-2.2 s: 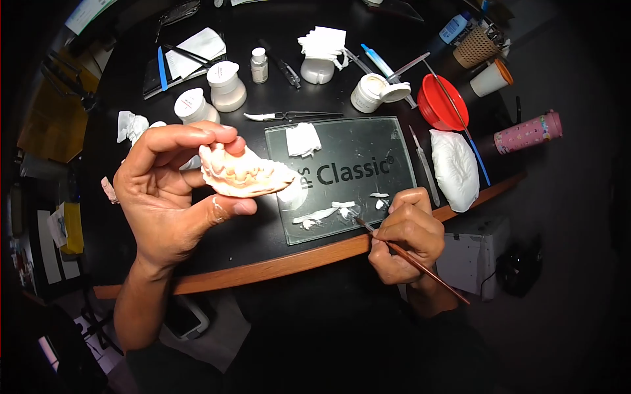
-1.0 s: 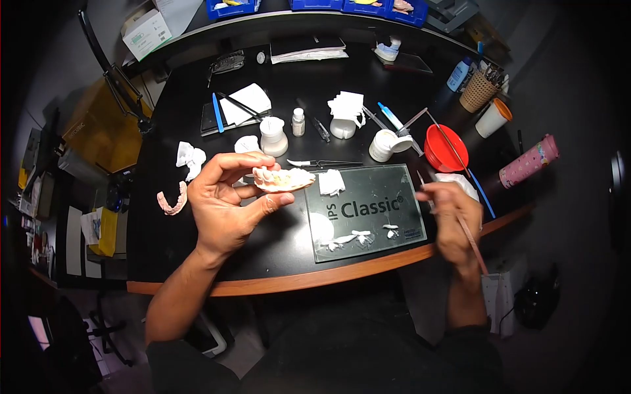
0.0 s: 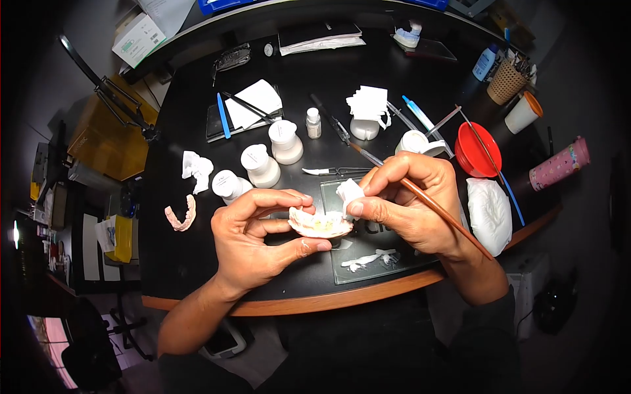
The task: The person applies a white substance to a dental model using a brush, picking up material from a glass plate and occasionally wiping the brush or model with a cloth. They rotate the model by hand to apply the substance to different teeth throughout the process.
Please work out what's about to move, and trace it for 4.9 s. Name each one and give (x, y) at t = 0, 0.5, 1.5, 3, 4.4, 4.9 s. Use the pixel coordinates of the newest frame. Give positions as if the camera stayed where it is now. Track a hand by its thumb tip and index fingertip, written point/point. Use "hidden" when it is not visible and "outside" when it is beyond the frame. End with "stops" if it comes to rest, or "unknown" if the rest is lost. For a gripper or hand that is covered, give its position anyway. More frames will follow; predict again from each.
plaster dental model: (320, 224) (320, 225) (319, 226) (327, 243) hidden (327, 244)
wooden-handled brush: (422, 197) (407, 205) (405, 210) (413, 224) stops
small folded white tissue: (350, 193) (337, 203) (334, 211) (359, 214) stops
right hand: (354, 208)/(369, 196) (351, 210)/(357, 202) (349, 216)/(353, 208) (375, 228)/(387, 223) (376, 233)/(390, 228) (373, 235)/(389, 229)

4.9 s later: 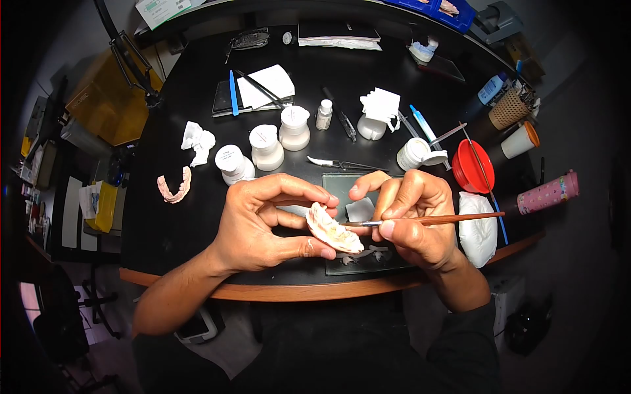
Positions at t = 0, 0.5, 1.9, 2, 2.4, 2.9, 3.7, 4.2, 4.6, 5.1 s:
wooden-handled brush: (424, 220) (427, 220) (428, 213) (427, 212) (430, 214) (432, 214) (432, 223) (425, 238) stops
right hand: (383, 224)/(398, 221) (390, 224)/(401, 218) (387, 218)/(398, 215) (387, 219)/(399, 216) (389, 221)/(401, 217) (392, 222)/(401, 217) (387, 223)/(404, 223) (377, 230)/(395, 232) stops

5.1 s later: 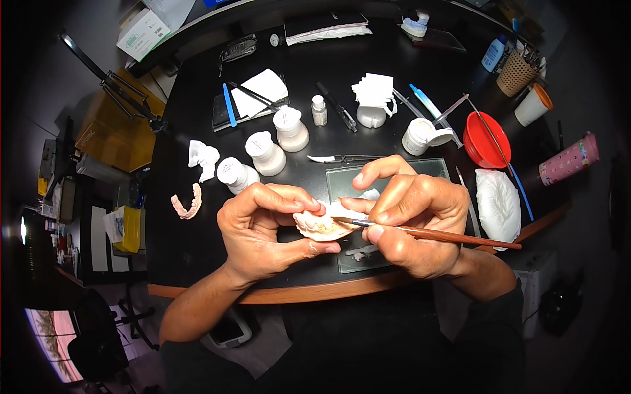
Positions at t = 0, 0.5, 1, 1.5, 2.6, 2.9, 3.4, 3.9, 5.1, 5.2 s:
plaster dental model: (328, 223) (328, 222) (320, 218) (322, 221) (321, 218) (327, 220) (331, 238) (331, 238) hidden hidden
wooden-handled brush: (426, 233) (428, 235) (408, 268) (404, 272) (435, 245) (438, 220) (422, 215) (424, 221) stops
left hand: (329, 250)/(297, 212) (329, 249)/(296, 213) (332, 247)/(289, 230) (333, 249)/(290, 234) (326, 245)/(294, 210) (322, 244)/(299, 206) (315, 257)/(307, 216) (315, 254)/(307, 213) unknown
right hand: (371, 231)/(387, 230) (371, 228)/(392, 231) (362, 243)/(378, 243) (355, 248)/(368, 249) (381, 225)/(400, 223) (387, 214)/(405, 210) (378, 222)/(391, 218) (380, 231)/(394, 225) stops

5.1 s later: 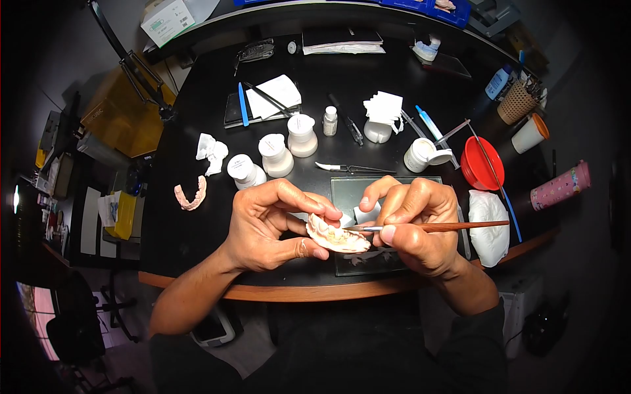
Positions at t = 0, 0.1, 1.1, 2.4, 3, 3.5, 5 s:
plaster dental model: hidden hidden (337, 235) (337, 235) (337, 230) (331, 215) (332, 217)
wooden-handled brush: (427, 228) (427, 227) (427, 227) (427, 227) (433, 226) (412, 270) (408, 270)
right hand: (386, 232)/(400, 228) (387, 231)/(401, 229) (387, 231)/(401, 229) (387, 229)/(400, 228) (392, 220)/(405, 223) (368, 242)/(387, 241) (363, 249)/(381, 245)

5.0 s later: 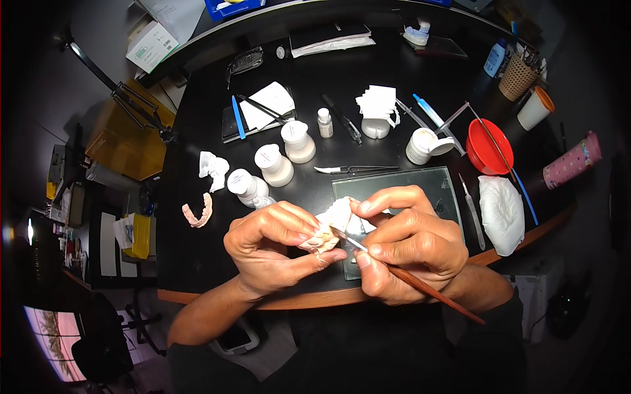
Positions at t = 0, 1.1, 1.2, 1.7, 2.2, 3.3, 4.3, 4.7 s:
plaster dental model: (328, 226) (322, 229) (326, 228) (329, 225) (327, 227) (328, 225) (338, 249) (337, 251)
wooden-handled brush: (407, 277) (400, 277) (403, 279) (403, 286) (408, 282) (400, 290) (421, 209) (418, 212)
left hand: (337, 257)/(301, 242) (331, 252)/(303, 228) (332, 254)/(304, 232) (333, 254)/(307, 235) (334, 256)/(305, 235) (331, 256)/(305, 238) (327, 267)/(324, 204) (327, 271)/(327, 205)
right hand: (359, 257)/(375, 253) (357, 253)/(371, 250) (360, 255)/(375, 255) (359, 263)/(373, 262) (366, 257)/(382, 258) (359, 263)/(369, 263) (382, 213)/(395, 219) (382, 217)/(394, 220)

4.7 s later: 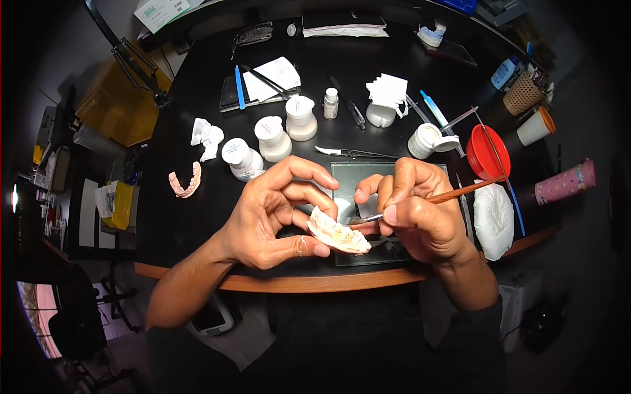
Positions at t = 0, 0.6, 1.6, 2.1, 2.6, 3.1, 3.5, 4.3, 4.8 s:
plaster dental model: (338, 233) (338, 227) (331, 202) (330, 207) (330, 208) (335, 207) (334, 207) (331, 214) (332, 213)
wooden-handled brush: (428, 201) (433, 203) (421, 263) (417, 273) (415, 275) (425, 257) (426, 250) (426, 264) (426, 257)
left hand: (325, 254)/(333, 183) (326, 249)/(324, 186) (334, 238)/(295, 220) (340, 240)/(294, 235) (341, 243)/(294, 237) (340, 241)/(299, 234) (340, 239)/(301, 233) (340, 246)/(297, 242) (342, 246)/(300, 241)
right hand: (391, 202)/(403, 207) (396, 198)/(405, 202) (384, 234)/(400, 230) (374, 246)/(397, 252) (371, 247)/(392, 253) (378, 231)/(402, 236) (374, 227)/(398, 232) (381, 240)/(401, 247) (378, 239)/(401, 241)

